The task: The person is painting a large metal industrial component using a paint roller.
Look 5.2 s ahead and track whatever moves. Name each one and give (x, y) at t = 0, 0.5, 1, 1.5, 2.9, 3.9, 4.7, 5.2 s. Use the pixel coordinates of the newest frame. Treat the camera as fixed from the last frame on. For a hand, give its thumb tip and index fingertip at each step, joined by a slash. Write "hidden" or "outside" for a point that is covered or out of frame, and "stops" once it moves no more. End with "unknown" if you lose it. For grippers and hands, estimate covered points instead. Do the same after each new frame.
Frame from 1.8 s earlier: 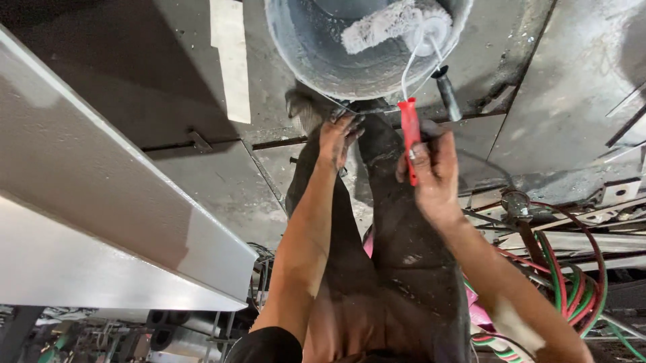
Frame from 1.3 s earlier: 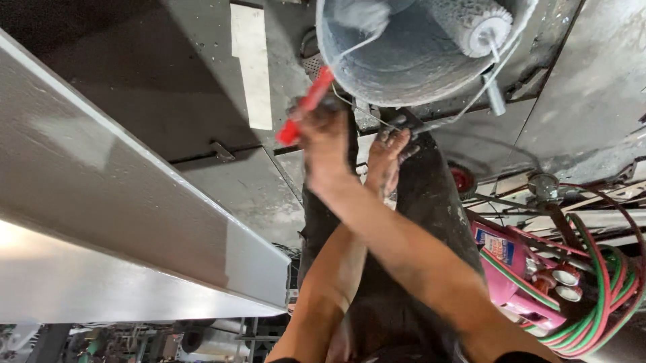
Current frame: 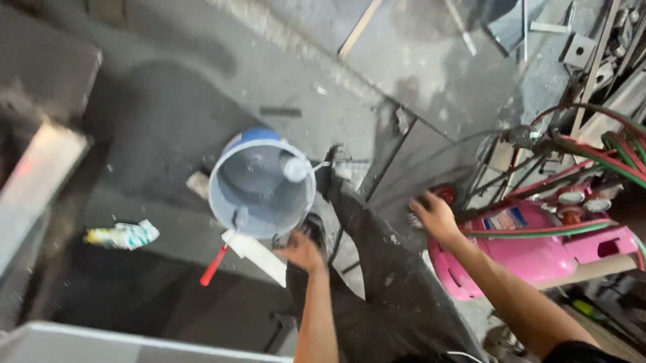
blue paint bucket: (260, 184) (288, 172) (289, 188) (262, 179) hidden hidden hidden hidden
red-handled paint roller: (222, 252) (244, 242) hidden hidden hidden hidden hidden hidden
black-handled paint roller: (315, 167) (357, 155) (357, 165) (325, 90) hidden hidden hidden hidden
left hand: (296, 229)/(284, 234) (292, 215)/(272, 217) (269, 201)/(264, 213) (187, 178)/(193, 192) unknown
right hand: (410, 202)/(416, 197) (487, 265)/(482, 259) (463, 279)/(459, 275) (454, 231)/(448, 225) outside outside outside outside

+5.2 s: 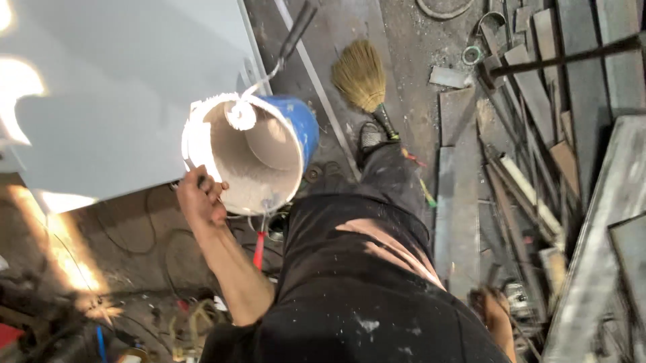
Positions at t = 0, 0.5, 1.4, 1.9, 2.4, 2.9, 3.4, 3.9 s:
blue paint bucket: (250, 153) (259, 2) outside outside outside outside stops
red-handled paint roller: (262, 234) (298, 117) outside outside outside outside outside outside
black-handled paint roller: (275, 71) outside outside outside hidden hidden hidden hidden
left hand: (199, 170)/(203, 179) (208, 21)/(218, 28) outside outside outside (294, 29)/(296, 36) outside outside
right hand: (477, 290)/(477, 291) (570, 67)/(574, 75) outside outside outside outside outside outside

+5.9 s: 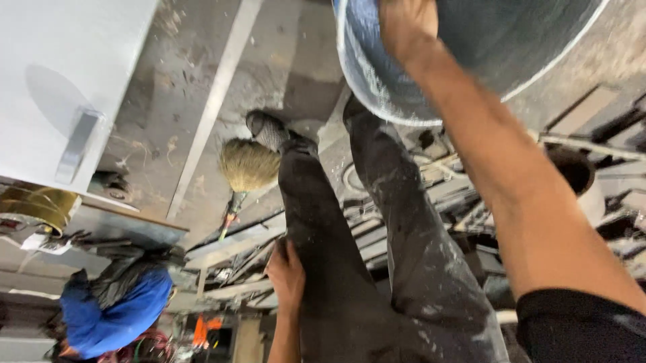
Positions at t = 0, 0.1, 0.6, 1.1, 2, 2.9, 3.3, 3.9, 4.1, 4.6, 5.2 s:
red-handled paint roller: hidden (383, 12) (513, 79) (501, 95) (485, 116) (461, 131) (468, 124) (465, 133) (469, 130) (462, 122) (485, 116)
left hand: (290, 242)/(288, 243) (290, 248)/(283, 240) (295, 250)/(282, 244) (299, 238)/(282, 236) (288, 228)/(276, 224) (279, 227)/(269, 225) (285, 223)/(271, 218) (285, 222)/(274, 220) stops
right hand: (394, 26)/(395, 21) (403, 36)/(405, 31) (525, 124)/(530, 111) (404, 45)/(405, 36) (472, 147)/(492, 137) (455, 156)/(449, 151) (461, 149)/(466, 153) (453, 156)/(459, 159) (455, 151)/(460, 149) (447, 148)/(454, 151) (467, 154)/(486, 147)

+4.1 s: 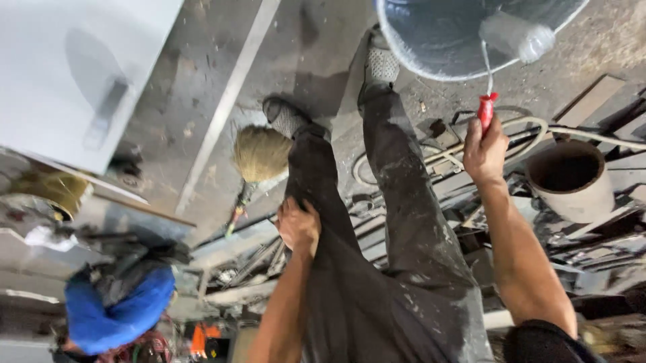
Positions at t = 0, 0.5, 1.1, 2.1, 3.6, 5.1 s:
red-handled paint roller: (490, 97) (482, 91) (504, 83) (502, 82) (91, 64) (132, 85)
left hand: (306, 196)/(293, 195) (304, 202)/(290, 199) (304, 199)/(294, 199) (309, 194)/(295, 194) (258, 187)/(256, 178) (290, 66)/(307, 67)
right hand: (476, 117)/(480, 118) (467, 117)/(474, 121) (487, 122)/(505, 114) (515, 111)/(495, 107) (92, 56)/(81, 55) (136, 66)/(118, 65)

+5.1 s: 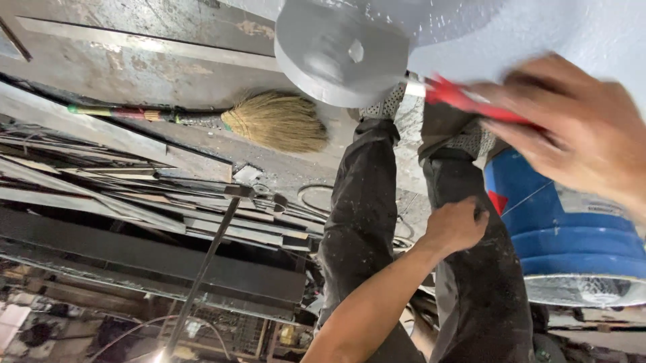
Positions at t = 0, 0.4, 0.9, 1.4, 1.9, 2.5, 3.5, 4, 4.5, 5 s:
red-handled paint roller: (432, 89) (381, 34) (424, 56) (536, 112) (455, 88) (439, 70) (371, 26) (385, 64) (342, 20) (421, 101)
left hand: (487, 215)/(476, 208) (484, 212)/(475, 203) (482, 214)/(474, 210) (482, 212)/(471, 205) (490, 206)/(480, 204) (498, 201)/(488, 198) (520, 191)/(510, 183) (515, 192)/(507, 183) (502, 213)/(497, 206) (500, 216)/(493, 211)
right hand: (490, 126)/(477, 89) (446, 68)/(426, 37) (473, 95)/(458, 58) (566, 159)/(568, 131) (509, 137)/(498, 104) (486, 115)/(480, 81) (405, 66)/(414, 43) (408, 119)/(423, 101) (352, 26)/(358, 18) (457, 161)/(462, 115)

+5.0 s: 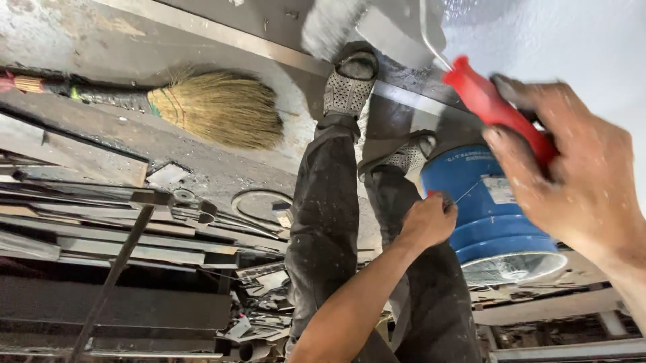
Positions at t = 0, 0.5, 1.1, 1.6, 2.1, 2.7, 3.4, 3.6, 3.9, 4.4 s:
red-handled paint roller: (456, 71) (492, 97) (483, 87) (495, 96) (500, 82) (541, 142) (418, 53) (410, 48) (377, 75) (439, 75)
left hand: (454, 207)/(444, 204) (447, 209)/(436, 199) (447, 213)/(437, 208) (456, 210)/(449, 203) (463, 210)/(450, 205) (435, 214)/(428, 213) (433, 211)/(427, 215) (432, 208)/(428, 210) stops
right hand: (488, 134)/(503, 85) (508, 136)/(518, 108) (501, 117)/(505, 93) (518, 132)/(518, 113) (515, 116)/(514, 100) (560, 189)/(557, 166) (420, 84)/(433, 58) (429, 85)/(433, 57) (388, 128)/(398, 105) (435, 118)/(457, 99)

